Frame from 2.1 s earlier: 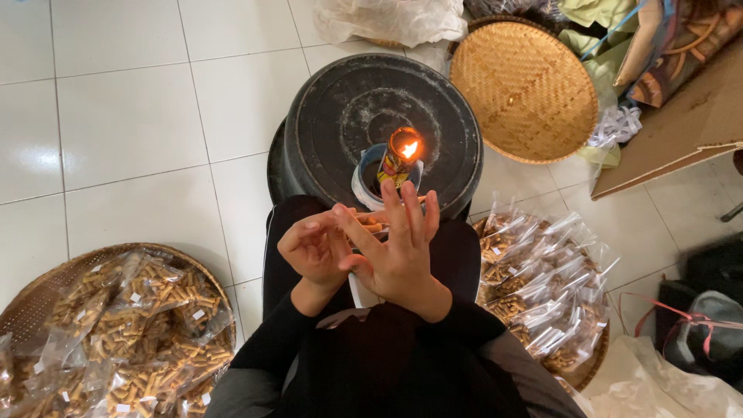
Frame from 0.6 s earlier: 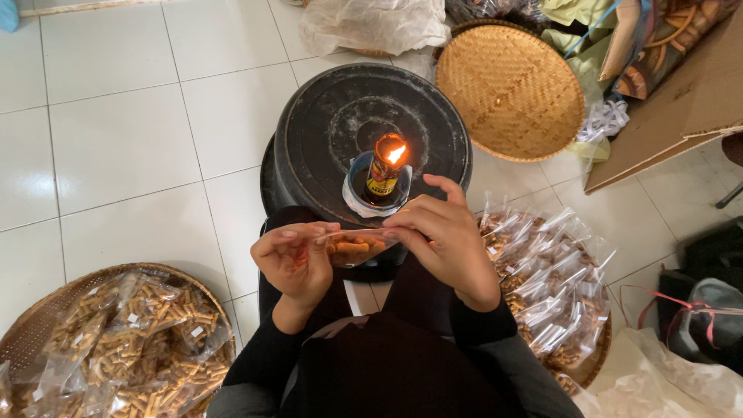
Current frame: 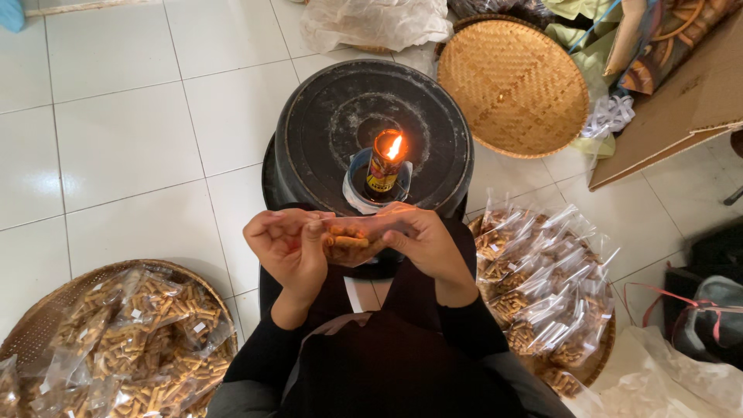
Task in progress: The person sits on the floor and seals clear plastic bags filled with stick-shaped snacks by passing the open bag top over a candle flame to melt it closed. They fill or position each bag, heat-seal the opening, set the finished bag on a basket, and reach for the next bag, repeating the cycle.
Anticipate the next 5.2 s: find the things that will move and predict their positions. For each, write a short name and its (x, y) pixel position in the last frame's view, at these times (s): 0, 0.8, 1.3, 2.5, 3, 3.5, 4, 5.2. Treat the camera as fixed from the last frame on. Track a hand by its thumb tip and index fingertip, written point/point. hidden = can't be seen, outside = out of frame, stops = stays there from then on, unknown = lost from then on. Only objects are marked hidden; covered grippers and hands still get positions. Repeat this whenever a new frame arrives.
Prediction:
clear plastic bag of stick snacks: (351, 240) (366, 246) (200, 256) (144, 234) stops
clear plastic bag of stick snacks: hidden hidden hidden (529, 319) (460, 260) (424, 263) (423, 277) (404, 254)
left hand: (314, 218)/(281, 213) (359, 235)/(346, 220) (168, 250)/(164, 246) (298, 242)/(287, 228) (405, 244)/(412, 237) (395, 249)/(404, 243) (404, 274)/(409, 235) (382, 249)/(379, 228)
right hand: (387, 235)/(373, 226) (392, 236)/(409, 234) (445, 245)/(451, 238) (537, 332)/(539, 328) (487, 289)/(484, 286) (448, 261)/(422, 234) (434, 272)/(415, 241) (429, 261)/(382, 240)

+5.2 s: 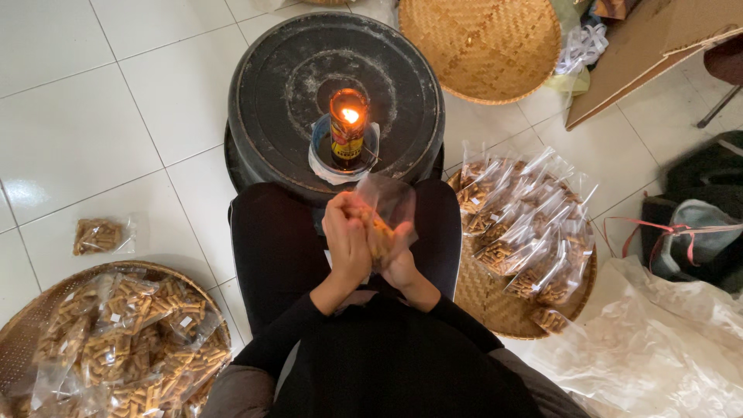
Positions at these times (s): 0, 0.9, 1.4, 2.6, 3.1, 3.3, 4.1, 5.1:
clear plastic bag of stick snacks: (382, 221) (407, 234) (414, 236) (424, 247) (425, 249) (428, 250) (421, 251) (419, 277)
left hand: (356, 219)/(351, 197) (384, 207)/(390, 211) (386, 214)/(383, 205) (417, 232)/(419, 224) (419, 235)/(412, 231) (430, 237)/(431, 224) (427, 224)/(425, 223) (409, 247)/(408, 247)
right hand: (409, 224)/(360, 209) (453, 213)/(439, 207) (455, 221)/(450, 218) (455, 237)/(456, 227) (455, 236)/(457, 232) (455, 234)/(456, 231) (435, 226)/(436, 227) (438, 252)/(439, 252)

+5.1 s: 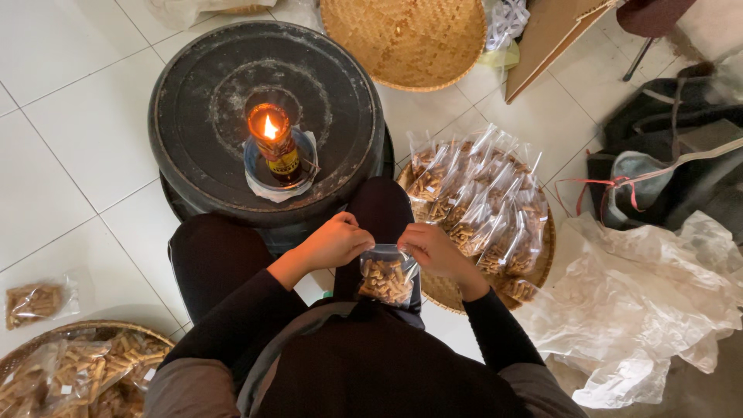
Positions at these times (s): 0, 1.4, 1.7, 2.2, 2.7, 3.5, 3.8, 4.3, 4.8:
clear plastic bag of stick snacks: (387, 276) (387, 278) (385, 282) (384, 278) (383, 281) (355, 248) (327, 248) (309, 259) (311, 229)
left hand: (371, 248)/(370, 248) (379, 269)/(373, 253) (388, 272)/(393, 261) (357, 258)/(356, 256) (396, 260)/(387, 257) (347, 240)/(346, 241) (311, 235)/(308, 241) (290, 223)/(291, 226) (280, 186)/(284, 190)
right hand: (401, 248)/(401, 247) (407, 254)/(413, 252) (406, 254)/(408, 256) (408, 253)/(411, 252) (402, 251)/(405, 251) (359, 230)/(357, 231) (340, 205)/(327, 219) (321, 213)/(313, 216) (313, 174)/(309, 178)

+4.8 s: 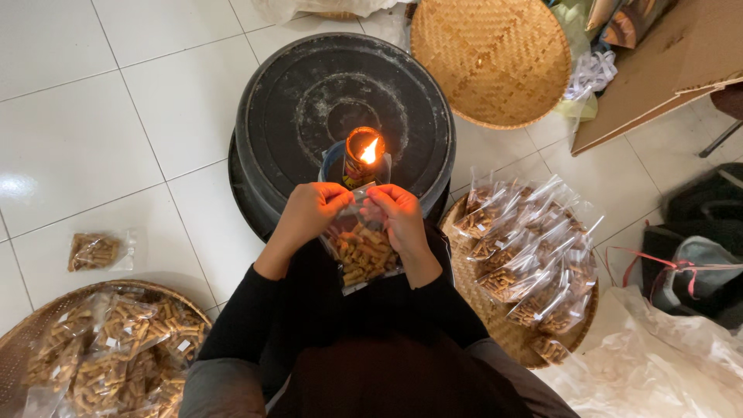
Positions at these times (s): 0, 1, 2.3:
clear plastic bag of stick snacks: (363, 244) (349, 238) hidden
empty round woven bamboo tray: (490, 59) (490, 59) (505, 58)
left hand: (347, 198)/(347, 201) (338, 183)/(335, 187) (345, 274)/(343, 280)
right hand: (376, 191)/(370, 193) (369, 181)/(364, 186) (495, 134)/(492, 123)

